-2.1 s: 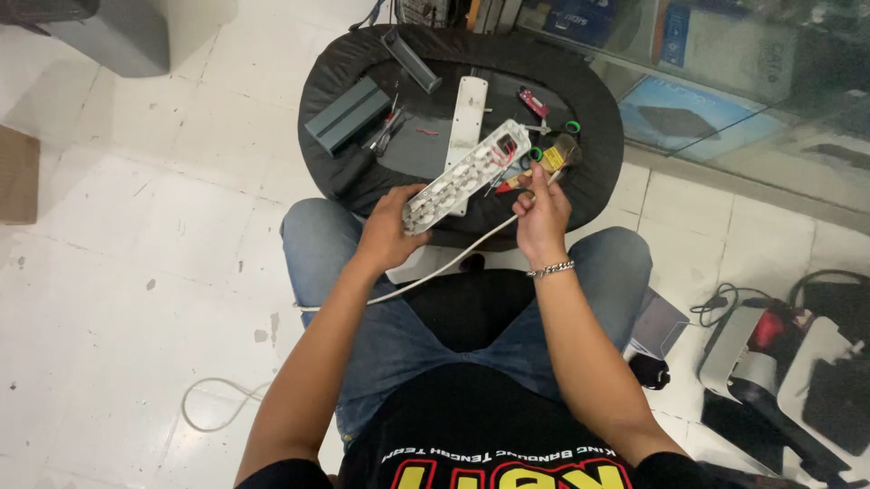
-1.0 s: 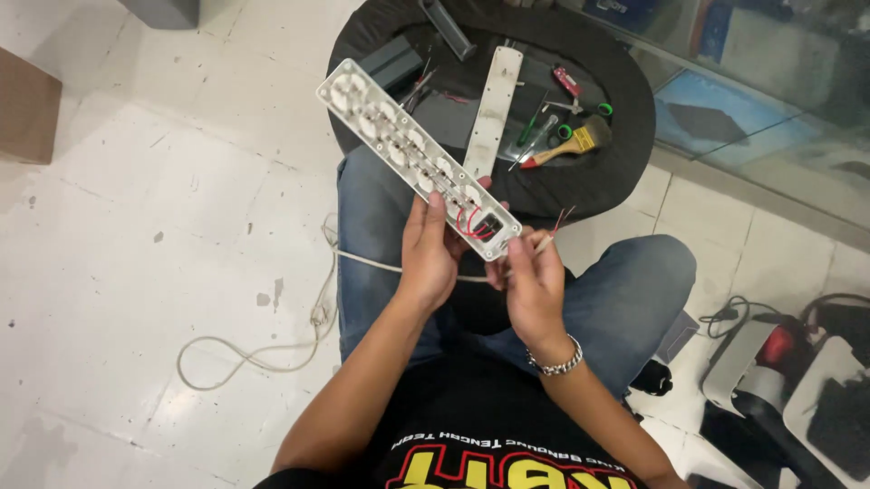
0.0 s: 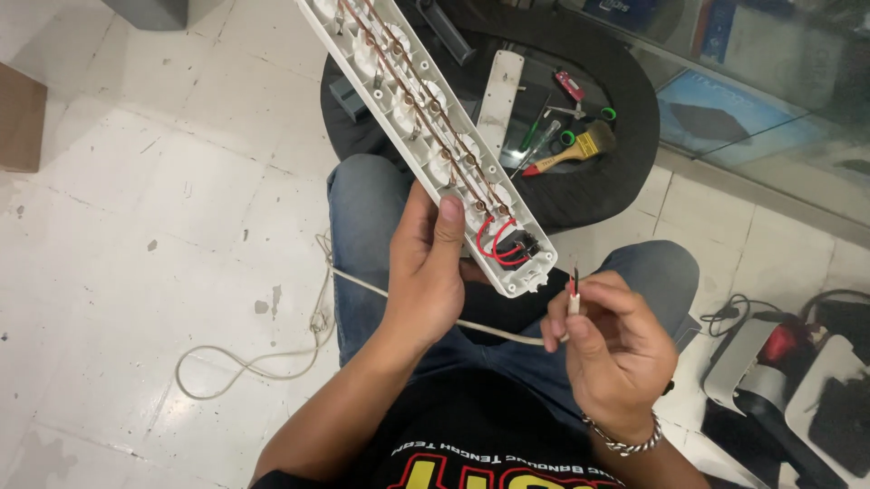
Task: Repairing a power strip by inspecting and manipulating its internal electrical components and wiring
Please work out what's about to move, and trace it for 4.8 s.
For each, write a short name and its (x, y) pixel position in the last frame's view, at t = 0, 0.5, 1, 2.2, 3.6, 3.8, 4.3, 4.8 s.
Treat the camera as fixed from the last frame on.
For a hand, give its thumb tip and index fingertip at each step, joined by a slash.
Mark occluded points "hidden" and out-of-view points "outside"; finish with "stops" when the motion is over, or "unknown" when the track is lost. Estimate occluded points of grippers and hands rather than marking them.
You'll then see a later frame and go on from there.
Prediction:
opened white power strip: (431, 129) (454, 122) (469, 119) (466, 119) (461, 116) (456, 117) (453, 113) (445, 114)
white power cord: (343, 274) (347, 280) (348, 282) (351, 285) (351, 288) stops
left hand: (453, 199)/(468, 172) (470, 195)/(473, 149) (555, 300)/(438, 146) (559, 288)/(432, 148) (550, 279)/(430, 161) (549, 278)/(434, 169) (555, 277)/(445, 174) (554, 285)/(443, 182)
right hand: (573, 320)/(580, 292) (553, 301)/(565, 293) (548, 303)/(562, 296) (587, 292)/(577, 276) (583, 297)/(583, 291) (577, 293)/(577, 287) (569, 289)/(576, 281) (570, 280)/(581, 275)

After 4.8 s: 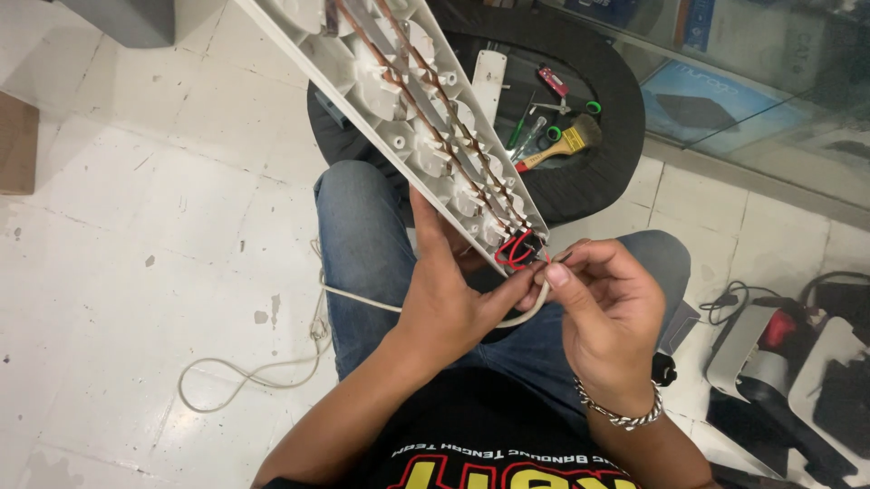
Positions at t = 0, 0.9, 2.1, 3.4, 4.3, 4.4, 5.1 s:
opened white power strip: (421, 115) (390, 139) (375, 136) (392, 130) (418, 124) (418, 123) (432, 120)
left hand: (538, 278)/(424, 181) (525, 270)/(438, 183) (529, 271)/(430, 181) (534, 281)/(436, 184) (547, 292)/(454, 184) (549, 292)/(458, 185) (545, 292)/(479, 200)
right hand: (553, 272)/(563, 267) (538, 279)/(552, 270) (540, 286)/(557, 278) (551, 267)/(560, 260) (559, 270)/(574, 263) (561, 269)/(576, 264) (564, 263)/(569, 266)

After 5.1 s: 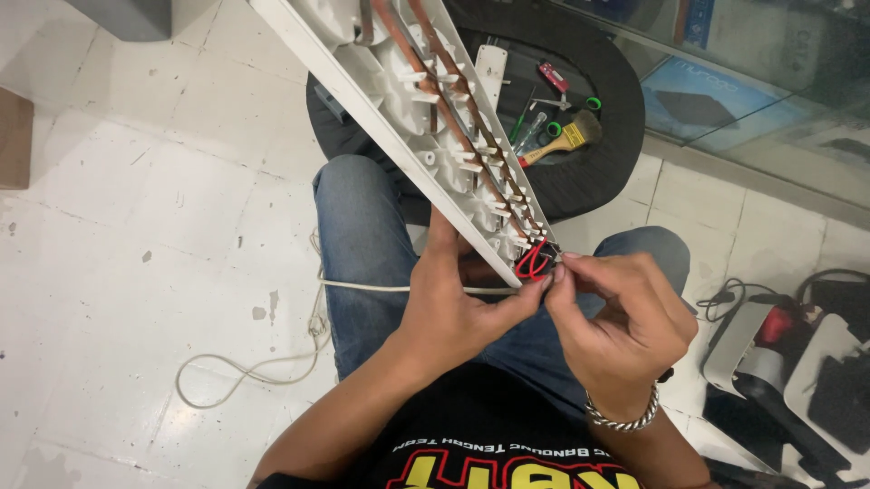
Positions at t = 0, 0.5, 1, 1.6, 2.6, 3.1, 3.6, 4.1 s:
opened white power strip: (432, 111) (427, 107) (395, 117) (430, 128) stops
left hand: (545, 286)/(480, 193) (548, 282)/(483, 204) (539, 282)/(431, 174) (543, 310)/(443, 169) (544, 310)/(447, 188) (541, 316)/(451, 179) (537, 319)/(448, 180) (541, 317)/(464, 192)
right hand: (565, 257)/(570, 260) (561, 255)/(570, 260) (552, 265)/(562, 242) (561, 272)/(578, 263) (556, 269)/(583, 274) (594, 275)/(574, 266) (559, 268)/(558, 262) (561, 270)/(562, 269)

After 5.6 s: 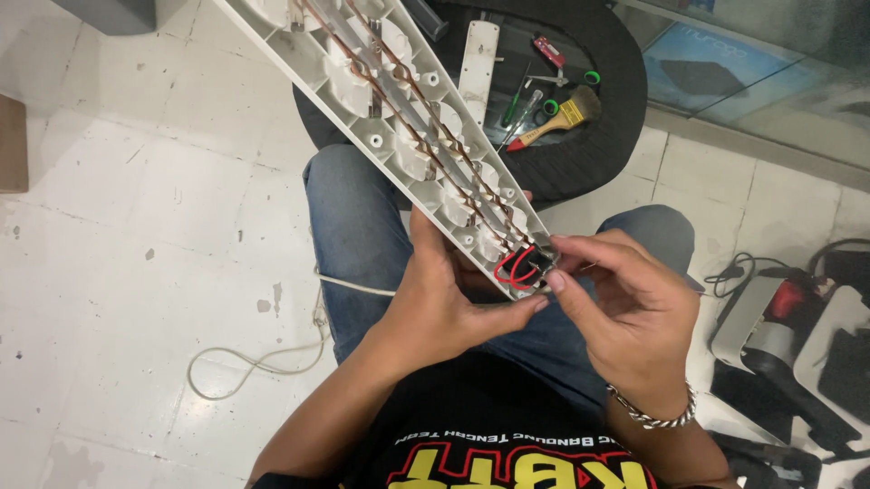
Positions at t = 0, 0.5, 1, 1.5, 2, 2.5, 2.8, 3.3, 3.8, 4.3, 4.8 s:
opened white power strip: (405, 125) (399, 123) (377, 121) (389, 113) (388, 110) (413, 113) (418, 113) (411, 107) (402, 107) (397, 112) (352, 117)
left hand: (544, 308)/(477, 203) (545, 305)/(479, 205) (527, 282)/(467, 194) (530, 262)/(439, 164) (532, 273)/(425, 159) (528, 281)/(417, 141) (528, 284)/(425, 141) (527, 284)/(440, 148) (522, 279)/(424, 153) (533, 278)/(378, 142) (536, 275)/(394, 166)
right hand: (549, 274)/(558, 240) (553, 264)/(562, 263) (565, 260)/(553, 255) (547, 263)/(539, 253) (544, 270)/(544, 252) (552, 269)/(543, 262) (536, 279)/(547, 262) (559, 261)/(548, 260) (558, 258)/(545, 250) (549, 265)/(540, 263) (554, 278)/(542, 266)

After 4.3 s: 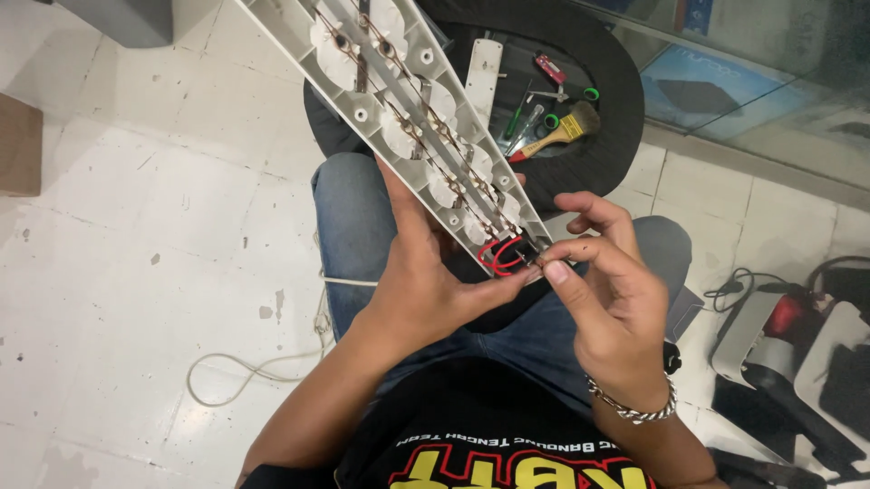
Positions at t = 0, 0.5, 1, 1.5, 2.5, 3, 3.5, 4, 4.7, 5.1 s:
opened white power strip: (411, 115) (369, 119) (409, 115) (352, 133) (307, 166) (328, 163) (296, 157) (269, 163) (272, 168) (265, 169)
white power cord: (339, 281) (341, 285) (346, 287) (344, 285) (330, 294) (334, 292) (333, 288) (325, 289) stops
left hand: (535, 275)/(392, 143) (539, 272)/(407, 165) (540, 283)/(372, 152) (515, 269)/(439, 178) (486, 290)/(388, 203) (506, 306)/(416, 218) (476, 286)/(373, 195) (462, 276)/(344, 187) (474, 291)/(362, 199) (480, 298)/(375, 211)
right hand: (551, 263)/(542, 261) (556, 274)/(545, 263) (535, 286)/(544, 263) (545, 258)/(547, 251) (503, 274)/(515, 280) (510, 267)/(520, 272) (469, 299)/(483, 274) (471, 293)/(484, 286) (482, 275)/(487, 268) (484, 264)/(495, 270)

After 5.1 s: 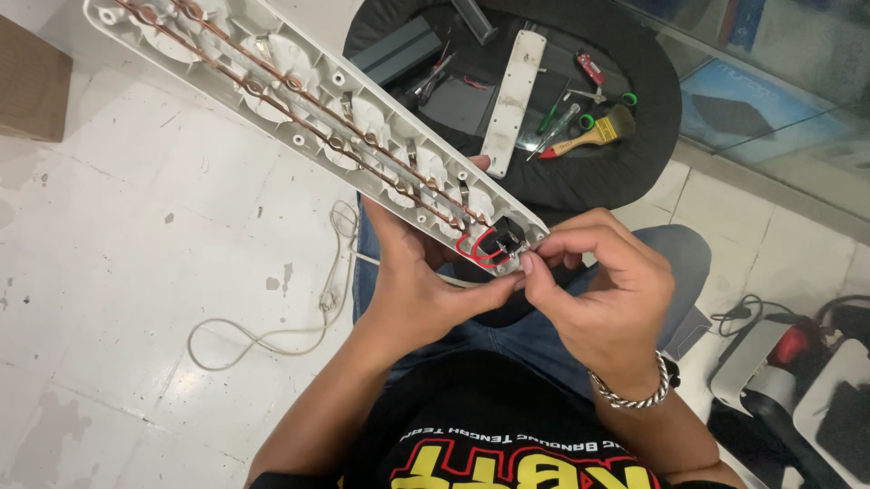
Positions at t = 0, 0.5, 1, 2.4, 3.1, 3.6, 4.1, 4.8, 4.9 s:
opened white power strip: (326, 122) (317, 125) (308, 124) (297, 129) (309, 121) (313, 117) (337, 122) (391, 127) (400, 130)
left hand: (522, 279)/(427, 179) (530, 281)/(426, 180) (533, 284)/(428, 191) (524, 271)/(467, 196) (530, 285)/(432, 188) (529, 279)/(432, 185) (530, 281)/(438, 186) (540, 302)/(461, 192) (541, 327)/(468, 184)
right hand: (526, 247)/(538, 254) (530, 263)/(541, 247) (540, 263)/(545, 262) (547, 260)/(553, 264) (544, 259)/(545, 261) (553, 257)/(557, 265) (538, 266)/(544, 273) (551, 253)/(563, 263) (559, 246)/(569, 258)

